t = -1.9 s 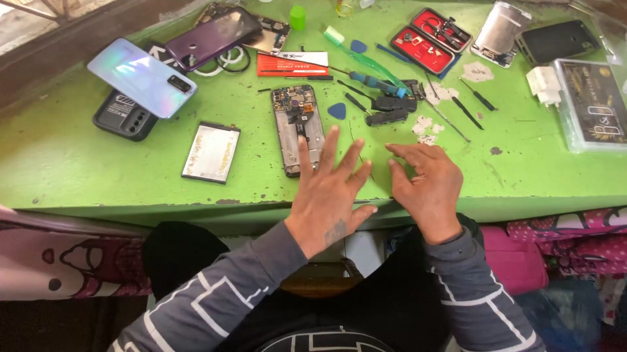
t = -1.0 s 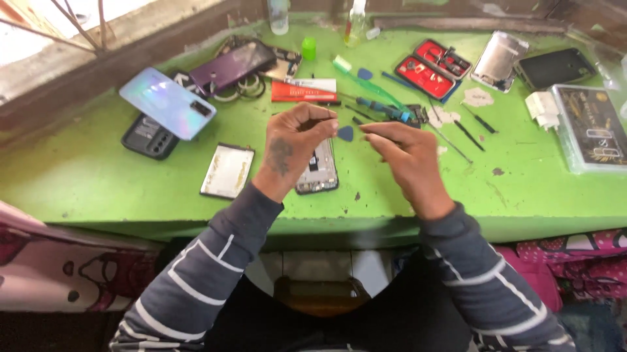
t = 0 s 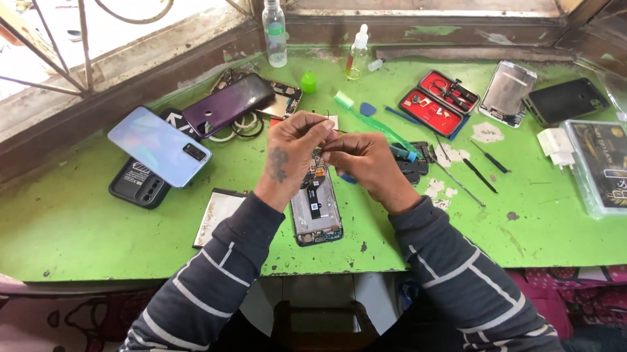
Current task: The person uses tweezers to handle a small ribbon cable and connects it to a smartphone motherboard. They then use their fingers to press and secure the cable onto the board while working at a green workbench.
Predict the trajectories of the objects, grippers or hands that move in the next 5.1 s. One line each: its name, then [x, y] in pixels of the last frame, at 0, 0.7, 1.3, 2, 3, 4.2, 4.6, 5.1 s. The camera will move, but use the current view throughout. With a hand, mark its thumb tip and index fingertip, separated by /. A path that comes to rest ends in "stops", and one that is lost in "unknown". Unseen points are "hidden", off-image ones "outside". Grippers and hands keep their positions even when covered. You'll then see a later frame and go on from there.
thin black antenna cable: [326, 156] [337, 163] [333, 170] [335, 160] [338, 157] [346, 171] [343, 172] [338, 160]
left hand: [329, 124]/[332, 125] [332, 125]/[336, 122] [329, 132]/[326, 133] [331, 137]/[330, 140] [332, 136]/[332, 142] [332, 139]/[326, 139] [330, 140]/[326, 138] [333, 136]/[337, 136]
right hand: [324, 154]/[319, 150] [334, 158]/[333, 162] [331, 159]/[332, 168] [330, 154]/[326, 163] [336, 153]/[330, 153] [332, 158]/[328, 162] [330, 159]/[328, 163] [331, 158]/[333, 165]

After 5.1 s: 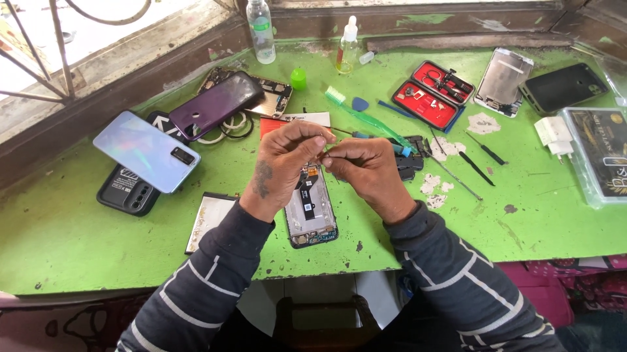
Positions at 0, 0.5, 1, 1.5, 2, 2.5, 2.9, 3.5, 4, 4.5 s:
thin black antenna cable: [328, 159] [346, 138] [363, 118] [363, 116] [364, 130] [350, 117] [363, 114] [368, 123] [379, 124] [376, 139]
left hand: [322, 135]/[325, 135] [310, 129]/[316, 120] [355, 160]/[351, 155] [344, 157]/[346, 158] [337, 155]/[335, 158] [327, 148]/[326, 154] [332, 152]/[330, 159] [333, 147]/[331, 157] [340, 151]/[338, 156] [332, 147]/[331, 155]
right hand: [321, 158]/[323, 165] [336, 144]/[333, 155] [360, 122]/[348, 121] [356, 127]/[345, 126] [371, 122]/[359, 119] [345, 133]/[340, 134] [337, 141]/[336, 142] [343, 137]/[339, 141] [345, 136]/[344, 145] [338, 139]/[337, 141]

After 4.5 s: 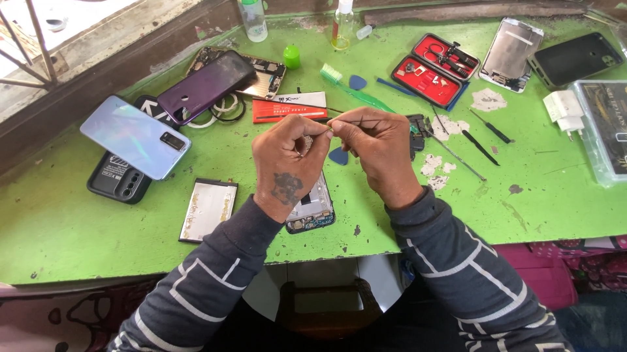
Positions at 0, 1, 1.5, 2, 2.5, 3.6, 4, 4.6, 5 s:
thin black antenna cable: [372, 119] [380, 116] [407, 137] [431, 180] [345, 172] [342, 176] [342, 176] [344, 180] [346, 184]
left hand: [325, 129]/[325, 137] [314, 129]/[321, 128] [300, 127]/[303, 126] [308, 225]/[310, 225] [311, 230]/[309, 219] [319, 236]/[316, 225] [321, 236]/[319, 228] [319, 230]/[319, 231] [321, 221]/[315, 231]
right hand: [332, 120]/[331, 122] [333, 121]/[336, 127] [356, 151]/[359, 152] [375, 201]/[378, 200] [338, 196]/[331, 199] [329, 198]/[335, 201] [329, 200]/[334, 204] [330, 203]/[334, 205] [330, 205]/[335, 210]

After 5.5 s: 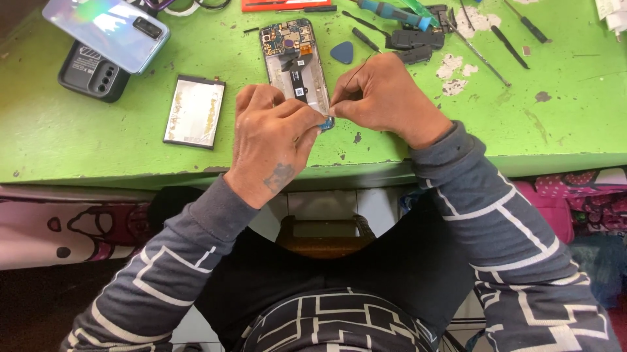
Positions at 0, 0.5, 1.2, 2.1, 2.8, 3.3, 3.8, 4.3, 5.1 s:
thin black antenna cable: [348, 80] [346, 87] [349, 99] [347, 98] [334, 84] stops
left hand: [321, 122]/[317, 123] [323, 120]/[322, 122] [320, 119]/[326, 122] [320, 119]/[330, 124] [320, 121]/[330, 125] [324, 124]/[329, 124] [319, 125]/[325, 121] [322, 123]/[331, 125] [323, 123]/[326, 129]

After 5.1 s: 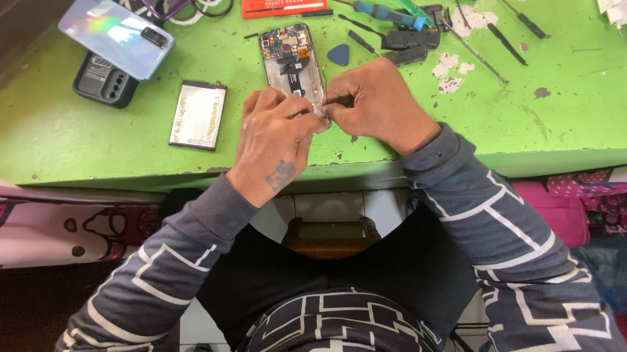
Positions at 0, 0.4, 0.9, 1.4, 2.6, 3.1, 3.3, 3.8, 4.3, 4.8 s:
thin black antenna cable: [325, 85] [325, 85] [328, 82] [330, 86] [331, 88] [332, 87] [332, 87] [334, 95] [331, 89] [332, 89]

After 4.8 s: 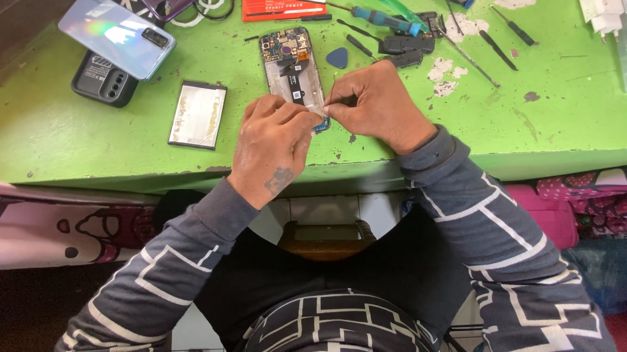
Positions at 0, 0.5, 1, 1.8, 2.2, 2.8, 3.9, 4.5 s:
thin black antenna cable: [331, 91] [332, 89] [331, 88] [333, 86] [331, 84] [322, 86] [320, 82] [322, 79]
left hand: [309, 123]/[317, 122] [309, 123]/[317, 123] [312, 125]/[324, 122] [308, 125]/[321, 127] [309, 123]/[320, 127] [304, 129]/[321, 129] [319, 138]/[316, 134] [320, 140]/[318, 134]
right hand: [326, 104]/[328, 112] [324, 104]/[326, 109] [323, 101]/[323, 106] [325, 102]/[327, 112] [325, 100]/[326, 112] [323, 92]/[321, 79] [334, 75]/[320, 59] [364, 93]/[342, 51]

